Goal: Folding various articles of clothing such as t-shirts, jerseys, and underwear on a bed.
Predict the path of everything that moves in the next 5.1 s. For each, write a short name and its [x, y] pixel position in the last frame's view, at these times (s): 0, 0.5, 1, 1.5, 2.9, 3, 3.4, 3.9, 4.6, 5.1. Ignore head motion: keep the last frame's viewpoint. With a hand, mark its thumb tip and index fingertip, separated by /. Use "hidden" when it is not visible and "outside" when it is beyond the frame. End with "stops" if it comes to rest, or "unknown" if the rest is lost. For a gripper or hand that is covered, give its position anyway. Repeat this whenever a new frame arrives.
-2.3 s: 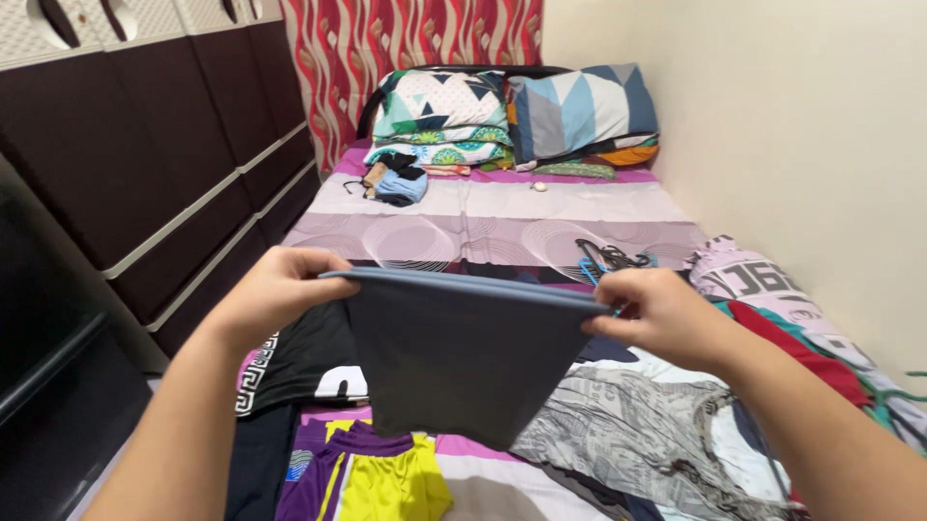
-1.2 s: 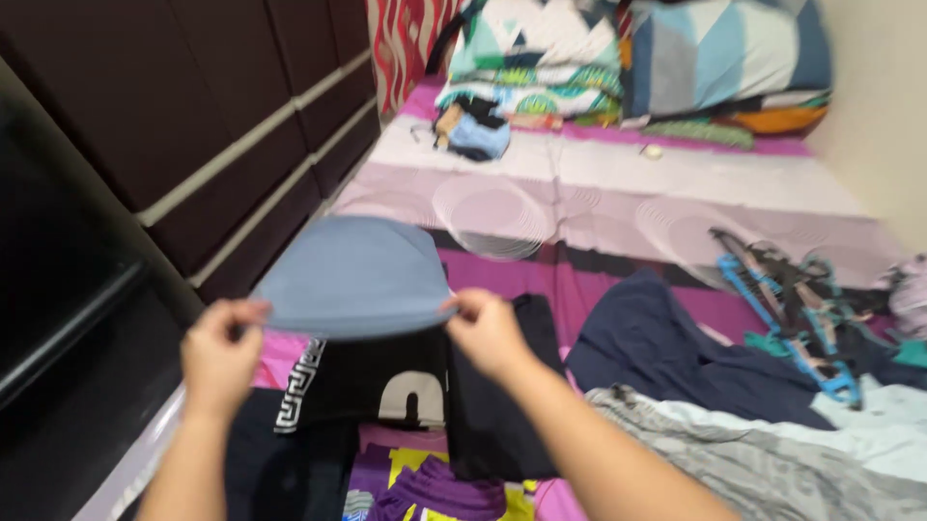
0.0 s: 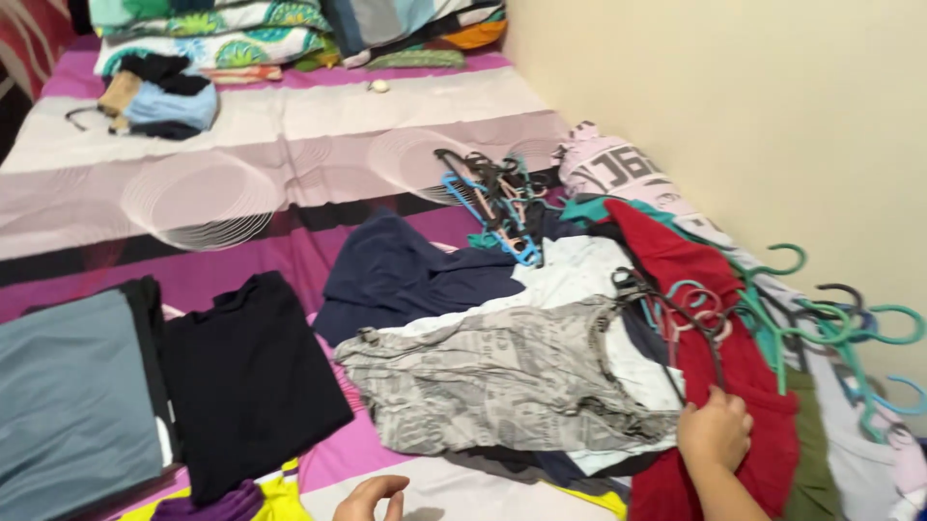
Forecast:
gray newspaper-print shirt: [500, 384] [500, 384] [445, 452] [449, 460] [478, 503] [470, 512] [475, 494] [476, 489] [485, 469] [428, 426]
black plastic hanger: [669, 347] [658, 329] [492, 446] [526, 493] [428, 517] outside [511, 435] [508, 412] [471, 211] [519, 241]
left hand: [397, 493]/[401, 478] [442, 468]/[444, 448] [361, 449]/[336, 437] [228, 451]/[251, 462] [459, 471]/[427, 435] [454, 456]/[424, 418] [431, 441]/[429, 432] [431, 422]/[435, 400] [463, 360]/[440, 350] [391, 408]/[312, 316]
right hand: [694, 407]/[714, 391] [667, 386]/[676, 381] [600, 463]/[581, 430] [667, 467]/[645, 440] [553, 421]/[484, 445] [573, 443]/[463, 494] [653, 441]/[568, 480] [607, 456]/[580, 451] [484, 351]/[476, 336] [483, 412]/[458, 409]

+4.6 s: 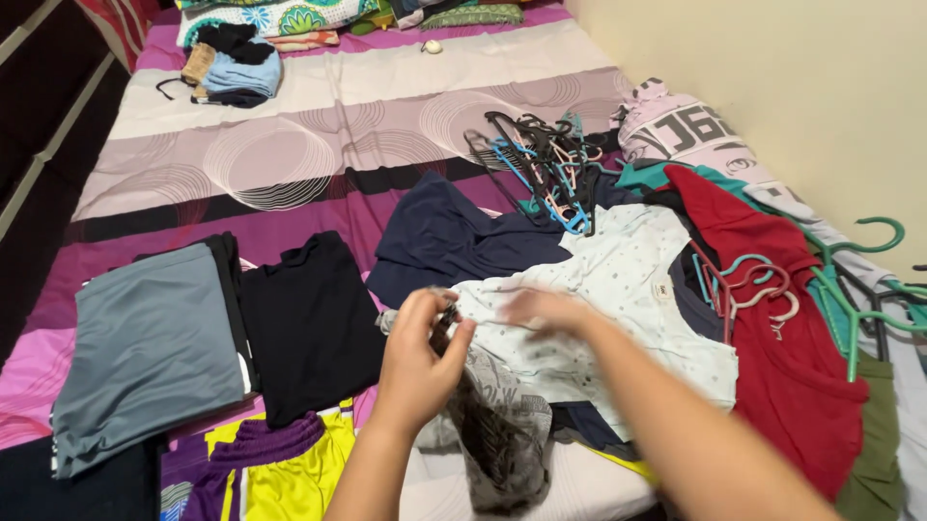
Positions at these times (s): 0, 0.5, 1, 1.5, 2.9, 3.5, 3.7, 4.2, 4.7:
gray newspaper-print shirt: [492, 427] [437, 403] outside outside outside [506, 224] [506, 312] [457, 292] [448, 249]
black plastic hanger: [500, 171] [540, 214] stops
left hand: [470, 322]/[448, 310] [373, 362]/[299, 270] [391, 459]/[415, 440] [418, 384]/[442, 400] [324, 519]/outside [256, 246]/[160, 169] [219, 239]/[72, 153] [124, 258]/[38, 253] [33, 238]/outside
right hand: [507, 315]/[502, 299] [492, 374]/[469, 369] [572, 464]/[535, 426] [525, 478]/[527, 399] outside/[672, 503] [831, 219]/[807, 197] [817, 202]/[782, 194] [776, 231]/[732, 212] [717, 191]/[723, 198]

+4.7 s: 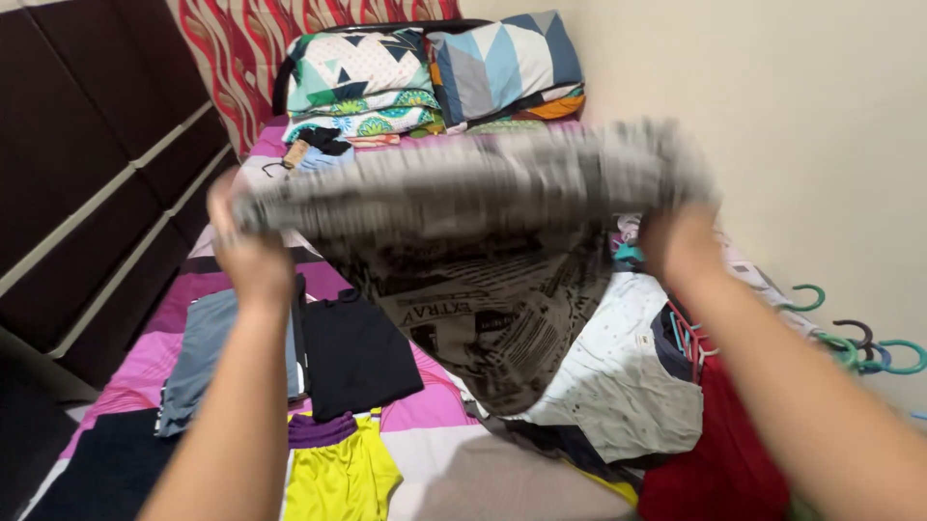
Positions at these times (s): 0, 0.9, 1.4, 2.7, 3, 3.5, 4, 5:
gray newspaper-print shirt: [471, 253] [470, 392] [460, 399] [445, 299] [457, 295] [486, 306] [483, 265] [443, 332]
left hand: [256, 224]/[242, 177] [307, 346]/[358, 343] [511, 362]/[481, 315] [175, 192]/[185, 170] [132, 240]/[150, 221] [165, 243]/[222, 215] [186, 221]/[216, 191] [473, 218]/[458, 90]
right hand: [652, 233]/[658, 239] [715, 401]/[658, 372] [432, 472]/[431, 437] [701, 201]/[686, 186] [769, 210]/[754, 187] [811, 171]/[783, 150] [795, 190]/[778, 164] [486, 363]/[504, 331]

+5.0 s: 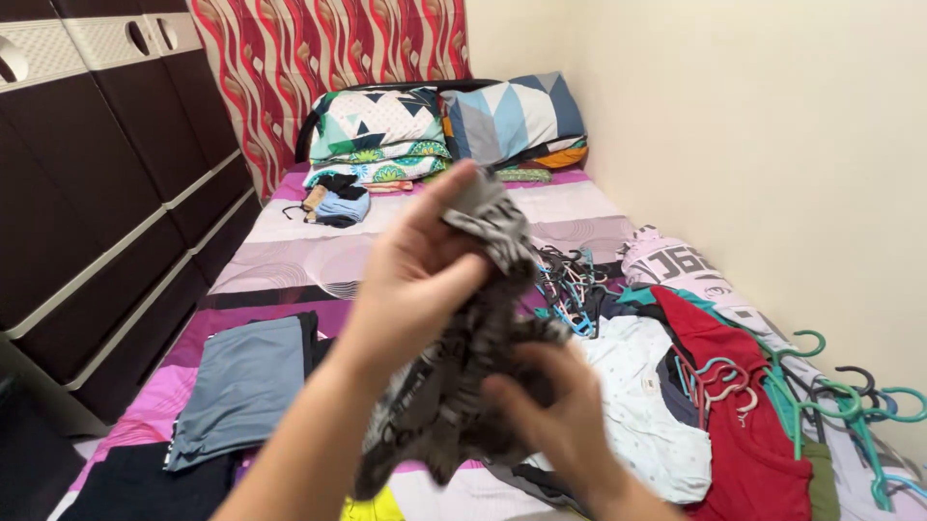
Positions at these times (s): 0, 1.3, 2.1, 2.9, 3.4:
gray newspaper-print shirt: [456, 355] [487, 352] [465, 394] [461, 324] [488, 278]
left hand: [482, 262]/[472, 169] [249, 293]/[264, 273] [240, 283]/[256, 275] [208, 274]/[217, 261] [213, 262]/[220, 246]
right hand: [492, 387]/[508, 360] [781, 313]/[762, 278] [666, 401]/[644, 406] [707, 238]/[694, 223] [735, 164]/[728, 147]

